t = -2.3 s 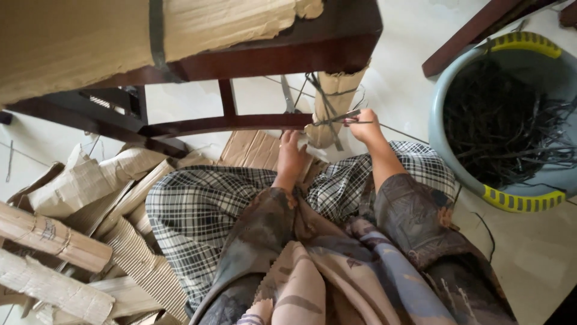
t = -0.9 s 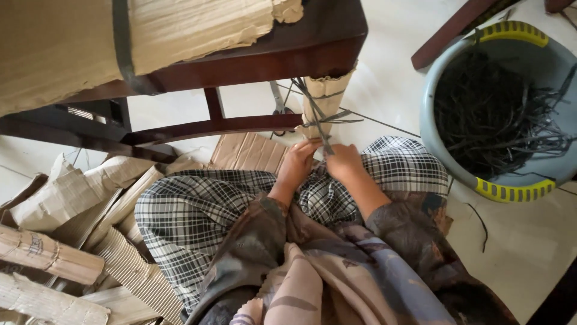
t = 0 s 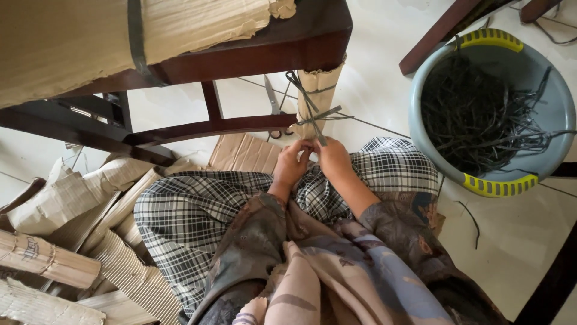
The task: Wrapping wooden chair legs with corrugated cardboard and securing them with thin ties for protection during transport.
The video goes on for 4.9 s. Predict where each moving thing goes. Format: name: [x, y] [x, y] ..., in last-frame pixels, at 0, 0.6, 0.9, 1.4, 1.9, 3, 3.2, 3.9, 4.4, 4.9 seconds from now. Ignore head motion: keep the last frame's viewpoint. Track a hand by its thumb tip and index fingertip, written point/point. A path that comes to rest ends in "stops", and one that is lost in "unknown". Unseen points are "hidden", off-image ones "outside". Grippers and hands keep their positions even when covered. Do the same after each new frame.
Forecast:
thin black tie: [311, 144] [304, 142] [306, 144] [309, 140] [307, 126] [306, 112] [308, 115] [307, 119] [306, 114] [304, 114]
left hand: [310, 152]/[311, 145] [302, 146]/[294, 132] [314, 146]/[313, 146] [292, 144]/[300, 144] [294, 129]/[301, 130] [298, 119]/[299, 112] [306, 119]/[304, 116] [309, 119]/[303, 117] [304, 119]/[302, 117] [304, 120]/[302, 115]
right hand: [317, 147]/[316, 148] [308, 151]/[310, 152] [312, 150]/[311, 147] [322, 139]/[320, 142] [315, 123]/[312, 125] [319, 121]/[316, 120] [311, 127]/[313, 123] [303, 128]/[307, 125] [305, 118]/[304, 116] [305, 117]/[305, 121]

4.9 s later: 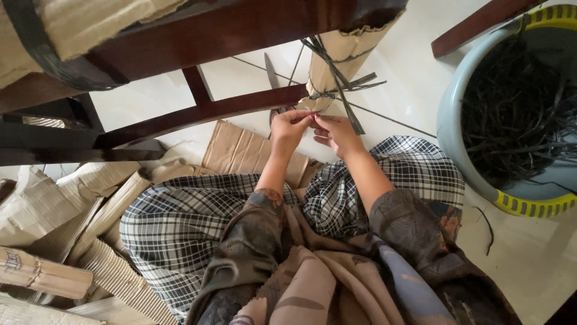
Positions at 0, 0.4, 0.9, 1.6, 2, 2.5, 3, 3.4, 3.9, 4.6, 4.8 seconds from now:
thin black tie: [314, 114] [313, 114] [311, 113] [313, 114] [312, 113] [314, 114] [315, 111] [317, 113] [336, 112] stops
left hand: [312, 118]/[311, 111] [311, 117]/[309, 110] [308, 119]/[308, 112] [311, 119]/[307, 115] [309, 118]/[306, 114] [311, 117]/[308, 114] [305, 111]/[303, 111] [308, 119]/[304, 115] [351, 147]/[357, 140] [523, 163]/[541, 169] [521, 156]/[538, 164]
right hand: [314, 115]/[314, 118] [313, 116]/[312, 118] [311, 114]/[311, 117] [313, 117]/[316, 115] [313, 116]/[321, 114] [315, 117]/[325, 111] [326, 113]/[338, 109] [324, 120]/[338, 110] [380, 149]/[385, 136] [505, 147]/[514, 135] [495, 131]/[513, 116]

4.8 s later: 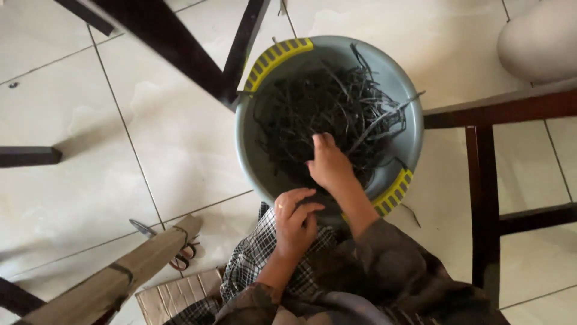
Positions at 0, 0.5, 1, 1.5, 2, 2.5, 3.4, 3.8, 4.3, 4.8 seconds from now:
dark wooden chair with cardboard-covered seat: [54, 307] [54, 307] [54, 307] [54, 307] [54, 307] [54, 307] [21, 290] [33, 278] [38, 296] [34, 294]
bunch of black ties: [325, 131] [308, 142] [309, 200] [210, 267] [185, 292] [148, 324] [148, 324] [148, 324] [148, 324] [170, 310]
left hand: [309, 206]/[323, 207] [308, 197]/[274, 185] [295, 228]/[294, 209] [177, 321]/[177, 305] outside outside outside outside outside outside
right hand: [310, 164]/[315, 139] [312, 163]/[313, 158] [316, 203]/[315, 202] [224, 248]/[223, 254] [204, 275]/[208, 266] outside [129, 302]/[110, 295] [133, 275]/[118, 267] [171, 276]/[168, 258] [220, 301]/[221, 291]

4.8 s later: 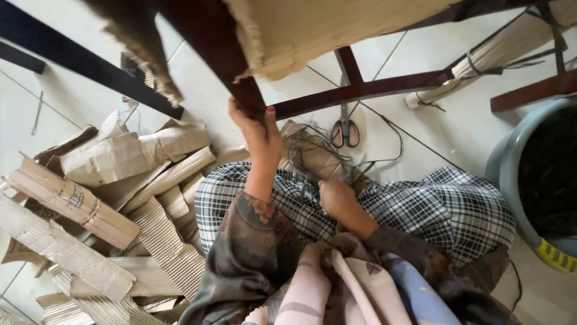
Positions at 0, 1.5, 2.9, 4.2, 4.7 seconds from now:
dark wooden chair with cardboard-covered seat: [325, 36] outside [376, 4] [387, 16] [387, 16]
bunch of black ties: [320, 158] [348, 164] stops
left hand: [273, 107]/[236, 94] [286, 74]/[255, 60] [352, 85]/[332, 61] [195, 227]/[203, 224] [187, 211]/[197, 210]
right hand: [320, 194]/[323, 189] [306, 155]/[316, 135] [323, 167]/[335, 147] [207, 169]/[201, 163] [216, 170]/[211, 155]

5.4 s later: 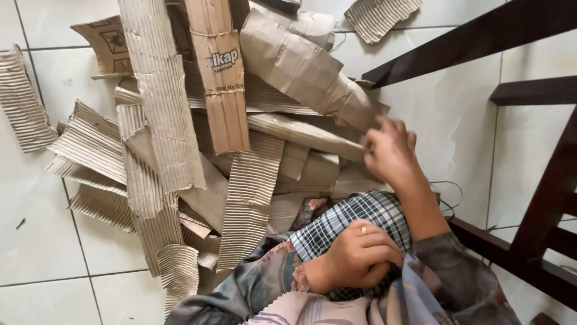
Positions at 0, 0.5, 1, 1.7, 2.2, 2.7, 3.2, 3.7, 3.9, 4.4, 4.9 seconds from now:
long creased brown cardboard sheet: [302, 70] [300, 68] [303, 110] [431, 184] [467, 205] [479, 166] [540, 263] outside outside outside outside
torn corrugated cardboard piece: hidden hidden hidden [401, 153] [473, 263] [498, 219] [573, 310] [573, 310] [496, 240] [446, 170] [454, 172]
narrow folded cardboard strip: [307, 135] [290, 127] stops
left hand: [386, 252]/[398, 263] [382, 236]/[393, 248] [390, 244]/[399, 258] [425, 310]/[421, 307] [439, 297]/[463, 288] [451, 213]/[443, 178] outside/[524, 257] outside [460, 301]/[476, 282] [399, 242]/[396, 221] [424, 237]/[446, 204]
right hand: [368, 155]/[368, 153] [318, 141]/[353, 68] [354, 139]/[359, 134] [443, 244]/[454, 242] [427, 256]/[420, 246] [426, 213]/[422, 203] [467, 288]/[515, 277] outside outside outside outside

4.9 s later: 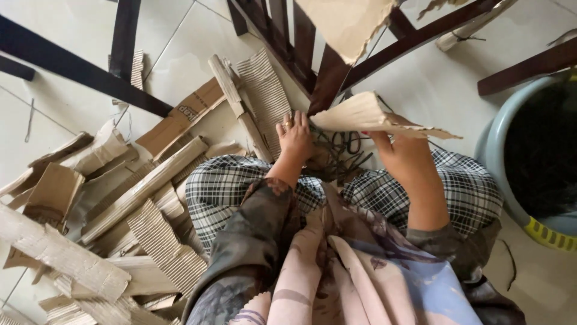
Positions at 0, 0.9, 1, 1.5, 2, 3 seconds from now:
long creased brown cardboard sheet: [365, 116] [338, 80] stops
left hand: [318, 146]/[302, 113] [313, 150]/[309, 142] [305, 164]/[305, 145] [320, 148]/[316, 144] [324, 136]/[317, 135] [345, 135]/[341, 151]
right hand: [361, 126]/[371, 120] [346, 106]/[356, 88] [350, 110]/[367, 90] [332, 145]/[331, 142] [320, 155]/[321, 153] [375, 152]/[382, 113]

